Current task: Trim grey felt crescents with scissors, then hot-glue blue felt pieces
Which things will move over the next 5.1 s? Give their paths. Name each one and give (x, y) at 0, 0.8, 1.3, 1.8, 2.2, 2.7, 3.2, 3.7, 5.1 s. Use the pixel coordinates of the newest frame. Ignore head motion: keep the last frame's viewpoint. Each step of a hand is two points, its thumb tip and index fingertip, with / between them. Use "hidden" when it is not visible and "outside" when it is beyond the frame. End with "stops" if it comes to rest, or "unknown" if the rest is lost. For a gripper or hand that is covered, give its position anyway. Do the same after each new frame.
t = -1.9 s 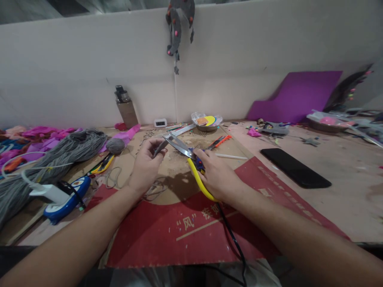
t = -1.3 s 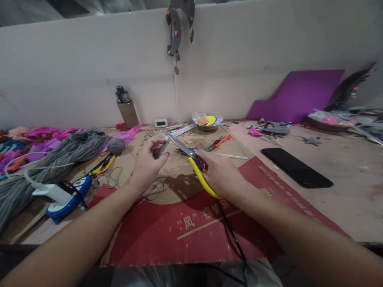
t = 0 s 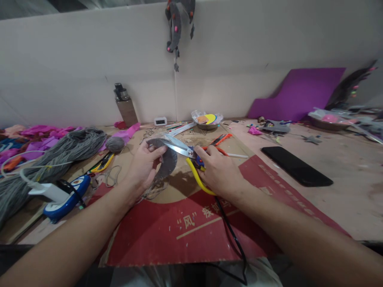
grey crescent: (169, 156) (169, 156) (170, 161) (172, 164) (172, 161) (168, 162) (169, 165) stops
left hand: (168, 147)/(162, 142) (166, 144)/(162, 141) (168, 150)/(167, 142) (171, 152)/(172, 147) (171, 150)/(170, 146) (169, 151)/(168, 147) (170, 154)/(172, 151) (170, 154)/(172, 151) (163, 146)/(162, 146)

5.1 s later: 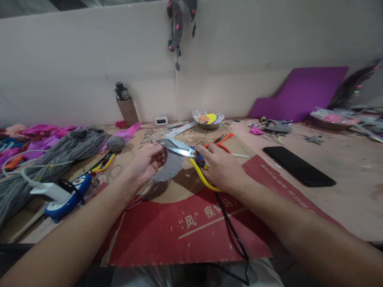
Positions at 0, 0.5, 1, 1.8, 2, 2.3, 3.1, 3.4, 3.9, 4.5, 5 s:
grey crescent: (172, 163) (169, 159) (169, 159) (170, 155) (169, 157) (171, 159) (168, 152) (166, 149) (167, 151) (163, 150) (169, 169)
scissors with yellow and red handles: (194, 155) (195, 155) (195, 155) (194, 155) (194, 157) (193, 158) (194, 155) (193, 158) (192, 160) (207, 143) (217, 145)
left hand: (164, 145)/(164, 146) (160, 143)/(160, 143) (159, 142)/(160, 142) (158, 143)/(158, 143) (157, 143)/(158, 141) (158, 144)/(160, 142) (156, 143)/(155, 142) (155, 142)/(154, 139) (153, 143)/(153, 141) (152, 142)/(153, 140) (165, 153)/(162, 151)
right hand: (197, 162)/(195, 148) (196, 161)/(196, 146) (199, 161)/(197, 148) (199, 162)/(196, 152) (199, 164)/(196, 154) (197, 164)/(196, 155) (199, 162)/(197, 150) (197, 166)/(195, 155) (197, 165)/(195, 156) (207, 152)/(205, 141) (220, 153)/(219, 140)

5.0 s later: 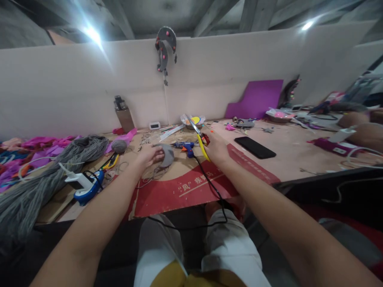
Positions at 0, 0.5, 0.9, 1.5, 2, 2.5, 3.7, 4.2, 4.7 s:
grey crescent: (168, 155) (170, 162) (170, 162) (170, 162) (170, 162) (170, 162) (170, 160) stops
scissors with yellow and red handles: (200, 138) (201, 139) (195, 144) (192, 146) (190, 144) (193, 143) (225, 162) stops
left hand: (163, 148)/(161, 146) (151, 134)/(153, 143) (184, 139)/(182, 141) (183, 139)/(178, 139) (176, 138)/(174, 138) (171, 135)/(169, 136) (168, 158)/(167, 152) (166, 159)/(167, 154) (164, 155)/(160, 152)
right hand: (202, 143)/(201, 135) (205, 146)/(204, 138) (201, 147)/(201, 139) (196, 146)/(191, 138) (199, 147)/(188, 136) (200, 145)/(194, 136) (226, 144)/(222, 143) (209, 135)/(206, 135) (209, 133)/(210, 129)

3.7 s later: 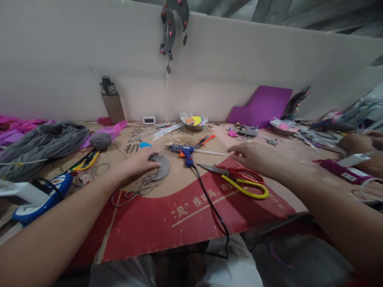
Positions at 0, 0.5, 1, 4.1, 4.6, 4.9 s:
grey crescent: (163, 167) (163, 166) (162, 164) hidden (162, 134) (161, 133)
orange-red utility knife: (205, 141) (201, 140) (210, 135) (219, 137) stops
left hand: (160, 165)/(160, 156) (159, 165)/(159, 157) (156, 160)/(152, 156) unknown
right hand: (232, 155)/(226, 153) (210, 139)/(207, 139) (212, 137)/(212, 133) (148, 146)/(144, 150) (165, 155)/(166, 155) (174, 149)/(175, 151)

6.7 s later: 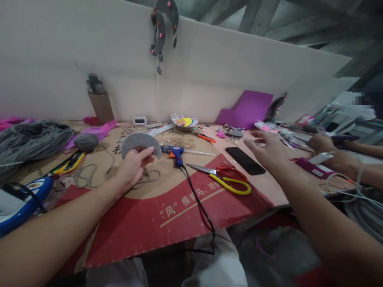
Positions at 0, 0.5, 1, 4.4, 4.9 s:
right hand: (243, 138)/(246, 135) (237, 162)/(248, 162) (237, 161)/(246, 161) unknown

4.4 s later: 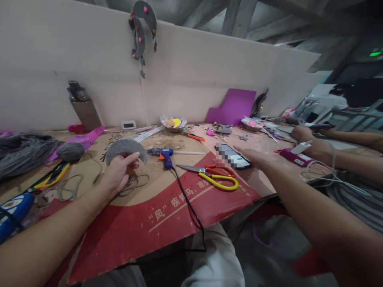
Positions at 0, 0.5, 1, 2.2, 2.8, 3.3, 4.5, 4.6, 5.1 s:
grey crescent: (126, 147) (124, 148) (119, 145) (117, 147) (115, 146) (116, 148) (118, 149) stops
scissors with yellow and red handles: (206, 173) (206, 173) (206, 173) (213, 160) (163, 161) stops
left hand: (141, 154)/(137, 157) (140, 154)/(136, 157) (135, 152)/(132, 152) (132, 153)/(129, 155) (131, 151)/(128, 151) (131, 152)/(127, 151) (131, 154)/(126, 152) (132, 154)/(127, 153) (132, 156)/(126, 156)

